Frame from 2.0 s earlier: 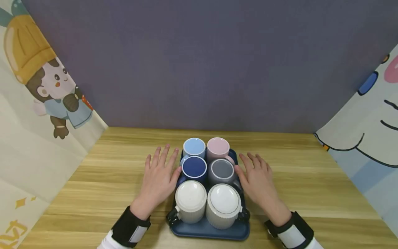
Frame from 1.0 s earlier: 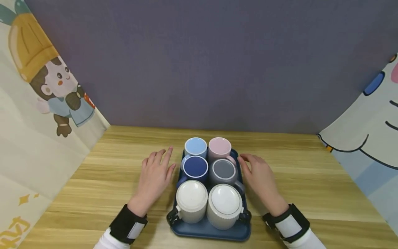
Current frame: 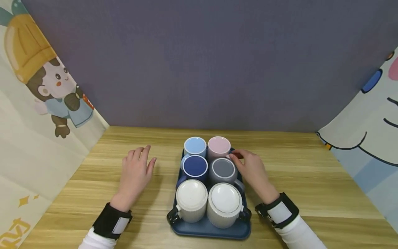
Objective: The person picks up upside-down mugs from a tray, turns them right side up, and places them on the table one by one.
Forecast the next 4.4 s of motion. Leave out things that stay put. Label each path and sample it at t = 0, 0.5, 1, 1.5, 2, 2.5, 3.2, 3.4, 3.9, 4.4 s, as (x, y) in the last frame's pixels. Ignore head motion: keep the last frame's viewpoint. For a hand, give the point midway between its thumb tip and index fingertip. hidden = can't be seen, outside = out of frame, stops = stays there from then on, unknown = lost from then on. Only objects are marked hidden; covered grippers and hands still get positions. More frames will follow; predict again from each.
pink mug: (219, 147) (219, 147) (219, 147) (219, 147) (220, 147) (221, 145) (225, 140) (227, 138) (228, 130) (227, 126)
left hand: (152, 154) (142, 153) (132, 155) (131, 156) (134, 154) (135, 150) (148, 143) (152, 140) (162, 136) (171, 133)
right hand: (234, 155) (232, 155) (232, 158) (232, 158) (234, 157) (237, 152) (243, 143) (245, 141) (247, 136) (247, 132)

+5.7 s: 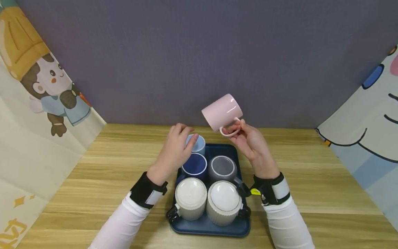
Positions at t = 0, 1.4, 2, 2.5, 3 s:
pink mug: (222, 113) (213, 112) (207, 111) stops
left hand: (197, 134) (211, 135) (207, 130) (202, 127) (204, 124)
right hand: (242, 121) (231, 121) (221, 125) (216, 127) (217, 126)

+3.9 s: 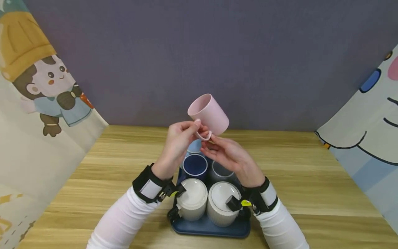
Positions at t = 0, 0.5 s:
pink mug: (208, 115) (206, 105)
left hand: (204, 124) (202, 114)
right hand: (210, 136) (215, 127)

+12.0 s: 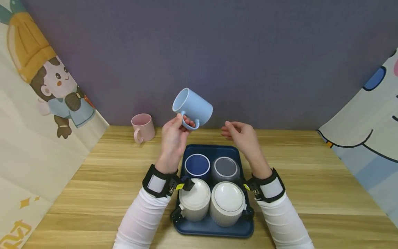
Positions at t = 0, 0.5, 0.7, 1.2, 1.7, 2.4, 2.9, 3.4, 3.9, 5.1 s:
light blue mug: (193, 107) (201, 107) (205, 106) (209, 111) (211, 111) (214, 107) (214, 104) (213, 107) (213, 106) (209, 103)
left hand: (183, 115) (191, 116) (195, 115) (198, 121) (200, 121) (206, 119) (209, 118) (209, 122) (208, 122) (189, 128)
right hand: (228, 122) (222, 125) (220, 126) (213, 133) (213, 131) (217, 126) (221, 121) (223, 120) (224, 116) (218, 107)

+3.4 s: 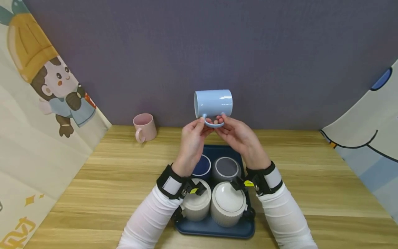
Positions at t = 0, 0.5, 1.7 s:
left hand: (209, 119) (209, 119) (190, 125)
right hand: (223, 116) (224, 113) (218, 104)

